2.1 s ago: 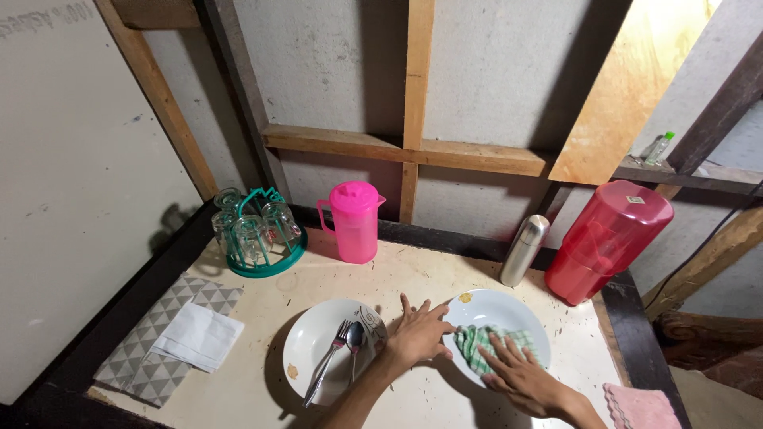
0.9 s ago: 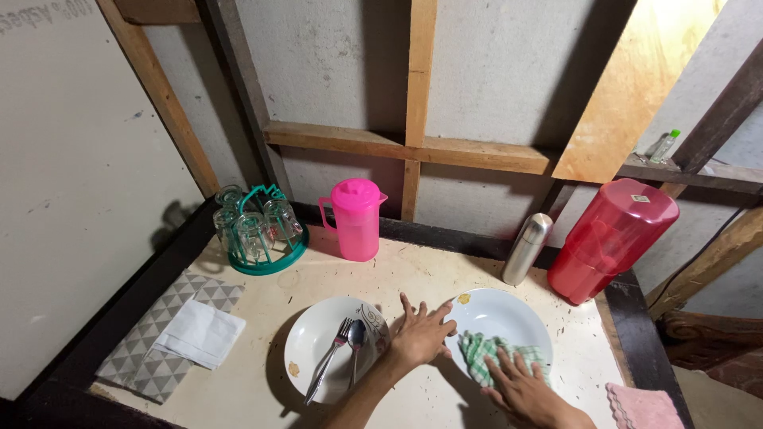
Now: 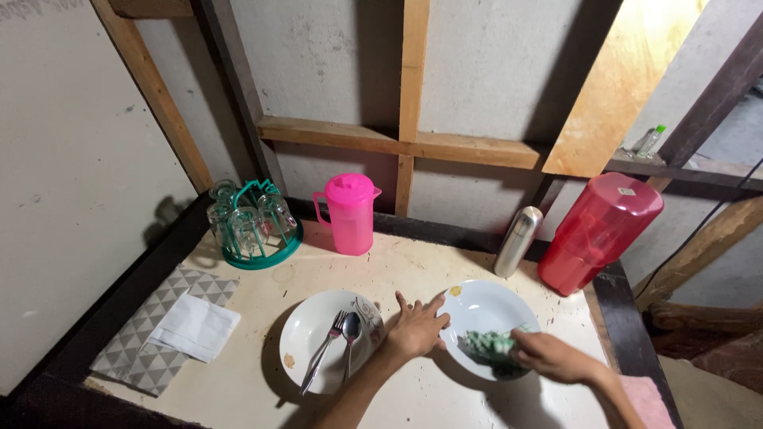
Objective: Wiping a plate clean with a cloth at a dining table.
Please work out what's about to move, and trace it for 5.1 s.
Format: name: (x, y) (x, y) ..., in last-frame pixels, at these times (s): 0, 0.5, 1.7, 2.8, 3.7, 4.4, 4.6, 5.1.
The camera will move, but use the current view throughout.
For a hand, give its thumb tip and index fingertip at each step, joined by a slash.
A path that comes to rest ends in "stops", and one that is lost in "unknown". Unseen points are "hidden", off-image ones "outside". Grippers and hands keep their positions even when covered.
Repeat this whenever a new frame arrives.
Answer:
white deep plate with floral print: (488, 329) (488, 329) (487, 315) (466, 303) (442, 263) (461, 267) (454, 251) (468, 264)
green and white checkered cloth: (494, 348) (571, 296) (580, 275) (516, 246) (518, 258) (538, 253) (535, 262) (553, 255)
left hand: (444, 346)/(444, 324) (465, 307)/(447, 290) (458, 271)/(454, 268) (437, 253)/(432, 249) (391, 235)/(385, 231) (405, 236)/(402, 236) (397, 240)/(393, 241) (428, 236)/(416, 221)
right hand: (511, 354)/(517, 352) (587, 287)/(575, 286) (602, 267)/(586, 261) (506, 269)/(502, 251) (489, 274)/(502, 258) (505, 273)/(520, 256) (490, 283)/(512, 270) (514, 269)/(530, 267)

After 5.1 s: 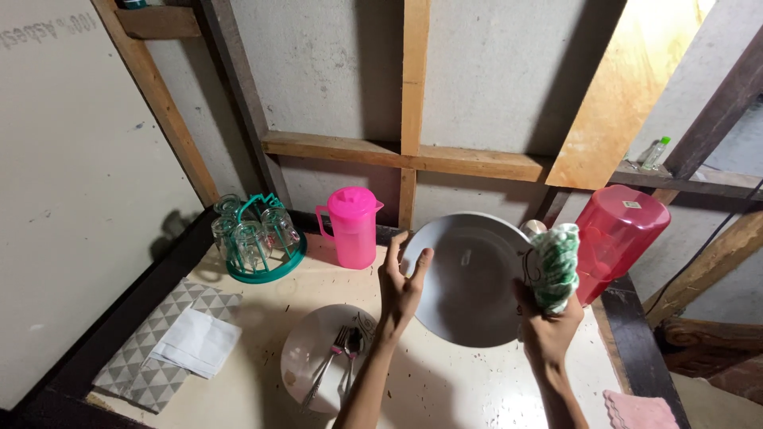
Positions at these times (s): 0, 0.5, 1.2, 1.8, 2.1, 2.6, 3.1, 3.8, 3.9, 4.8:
green and white checkered cloth: (554, 269) (538, 270) (541, 273) (533, 274) (553, 290) (566, 278) (557, 283) (549, 284) stops
left hand: (427, 251)/(416, 235) (419, 251)/(393, 243) (424, 253)/(405, 253) (418, 249)/(402, 261) (414, 248)/(404, 252) (433, 254)/(413, 248) (436, 267)/(413, 237) (416, 246)/(376, 217) (417, 248)/(380, 219) (413, 251)/(393, 246)
right hand: (515, 284)/(531, 282) (502, 291)/(513, 279) (519, 293)/(524, 277) (492, 288)/(502, 278) (494, 287)/(518, 268) (511, 282)/(538, 264) (508, 289)/(533, 270) (491, 290)/(519, 269) (496, 289)/(513, 275) (496, 288)/(523, 271)

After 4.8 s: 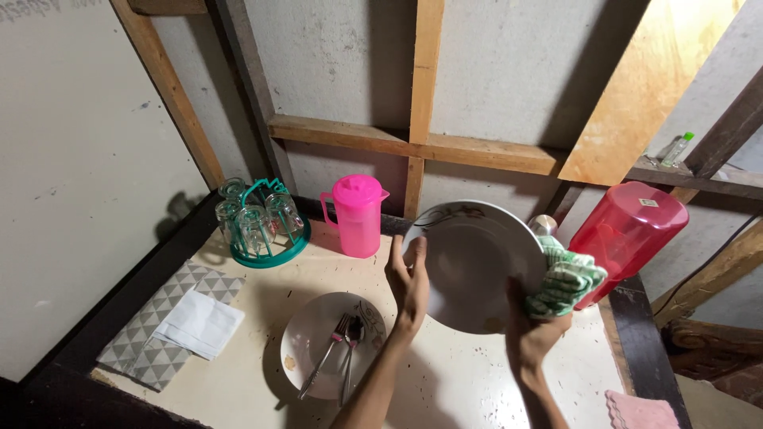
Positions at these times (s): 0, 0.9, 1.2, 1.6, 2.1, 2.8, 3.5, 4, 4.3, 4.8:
white deep plate with floral print: (473, 267) (477, 288) (481, 262) (498, 270) (486, 276) (506, 273) (485, 261) (492, 255) (481, 277) (476, 271)
green and white checkered cloth: (563, 281) (561, 270) (576, 282) (600, 276) (583, 273) (613, 272) (573, 277) (584, 283) (571, 271) (570, 282)
left hand: (422, 240)/(401, 234) (436, 243)/(423, 261) (422, 238)/(424, 238) (448, 248)/(434, 226) (432, 240)/(427, 241) (454, 251)/(445, 222) (426, 242)/(407, 236) (439, 251)/(410, 241) (439, 244)/(436, 225) (424, 237)/(428, 246)
right hand: (506, 282)/(535, 265) (516, 282)/(533, 263) (514, 282)/(545, 268) (538, 277)/(570, 263) (528, 275)/(553, 259) (544, 275)/(578, 256) (517, 276)/(551, 262) (523, 280)/(557, 268) (525, 284)/(544, 267) (513, 283)/(548, 265)

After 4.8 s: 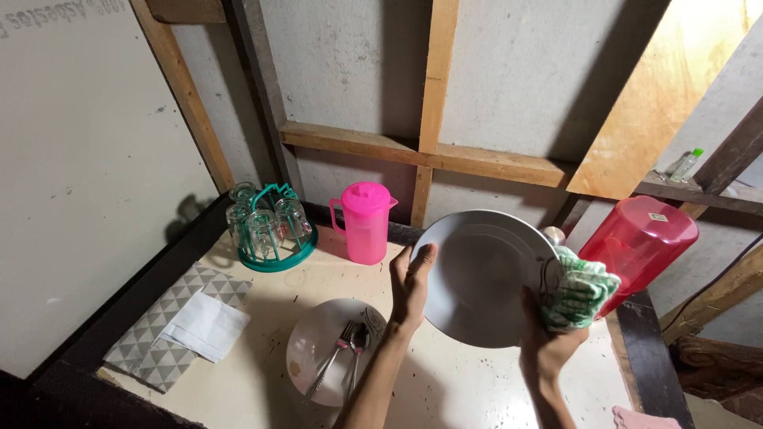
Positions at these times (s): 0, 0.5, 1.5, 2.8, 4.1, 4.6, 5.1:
white deep plate with floral print: (485, 279) (508, 271) (485, 272) (453, 287) (459, 297) (442, 266) (443, 265)
green and white checkered cloth: (578, 292) (605, 298) (575, 305) (473, 332) (479, 282) (456, 298) (463, 294)
left hand: (434, 244)/(437, 253) (453, 254)/(434, 238) (430, 242)/(433, 254) (395, 233)/(432, 248) (447, 256)/(452, 246) (417, 245)/(419, 231) (424, 244)/(426, 231)
right hand: (521, 292)/(556, 275) (543, 287)/(572, 286) (513, 294)/(553, 286) (470, 333)/(465, 333) (480, 292)/(475, 265) (452, 316)/(448, 298) (455, 302)/(454, 290)

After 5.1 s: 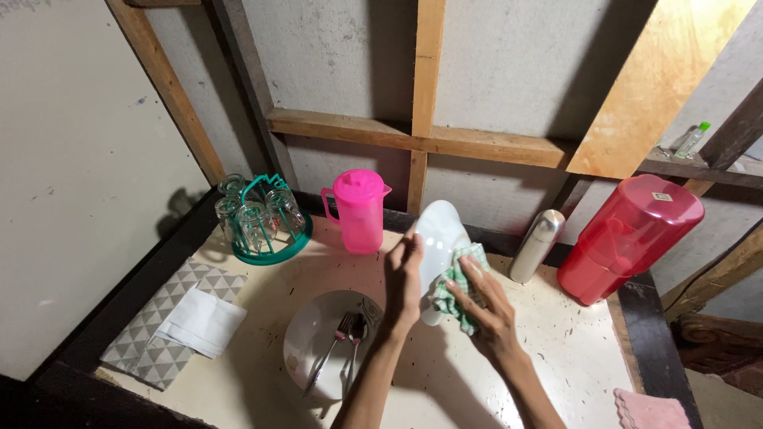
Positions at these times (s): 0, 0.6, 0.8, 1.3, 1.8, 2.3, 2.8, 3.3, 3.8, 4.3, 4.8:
white deep plate with floral print: (439, 257) (469, 286) (466, 276) (465, 293) (469, 267) (472, 251) (486, 274) (467, 287) (476, 255) (474, 273) (470, 274)
green and white checkered cloth: (460, 286) (522, 264) (519, 263) (508, 272) (530, 264) (539, 281) (566, 278) (535, 278) (538, 289) (544, 278) (537, 277)
left hand: (418, 237)/(421, 222) (447, 246)/(455, 269) (434, 242)/(446, 252) (459, 264)/(452, 277) (421, 238)/(441, 229) (413, 243)/(416, 228) (433, 238)/(426, 238) (433, 239)/(430, 248) (413, 240)/(417, 234) (435, 228)/(427, 235) (443, 233)/(430, 231)
right hand: (453, 294)/(451, 283) (515, 281)/(513, 273) (506, 280)/(502, 277) (516, 308)/(508, 255) (519, 270)/(523, 259) (523, 270)/(517, 261) (538, 284)/(544, 272) (506, 276)/(517, 261) (520, 289)/(536, 270) (520, 279)/(530, 266) (517, 277)/(528, 264)

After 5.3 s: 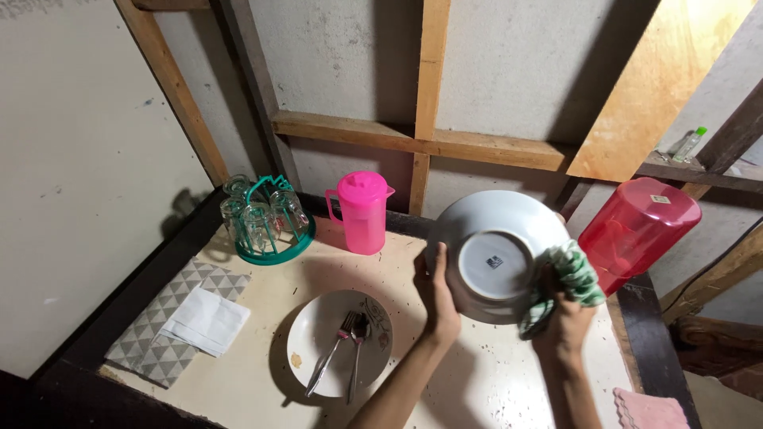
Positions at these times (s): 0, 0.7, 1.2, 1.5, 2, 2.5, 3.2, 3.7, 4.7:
white deep plate with floral print: (497, 256) (493, 288) (493, 266) (490, 251) (485, 286) (479, 272) (500, 269) (479, 279) (477, 283)
green and white checkered cloth: (569, 280) (564, 281) (566, 281) (557, 291) (561, 288) (555, 289) (574, 280) (550, 283) (552, 288)
left hand: (440, 246)/(437, 244) (454, 242)/(451, 244) (428, 233)/(424, 235) (422, 237)/(436, 226) (442, 240)/(445, 237) (432, 239)/(421, 230) (442, 229)/(441, 231) (432, 235)/(420, 227) (438, 241)/(438, 237)
right hand: (543, 280)/(557, 264) (538, 285)/(546, 263) (529, 282)/(539, 260) (534, 282)/(547, 270) (536, 295)/(540, 262) (524, 281)/(535, 274) (543, 274)/(556, 268) (534, 284)/(552, 271) (525, 292)/(538, 276)

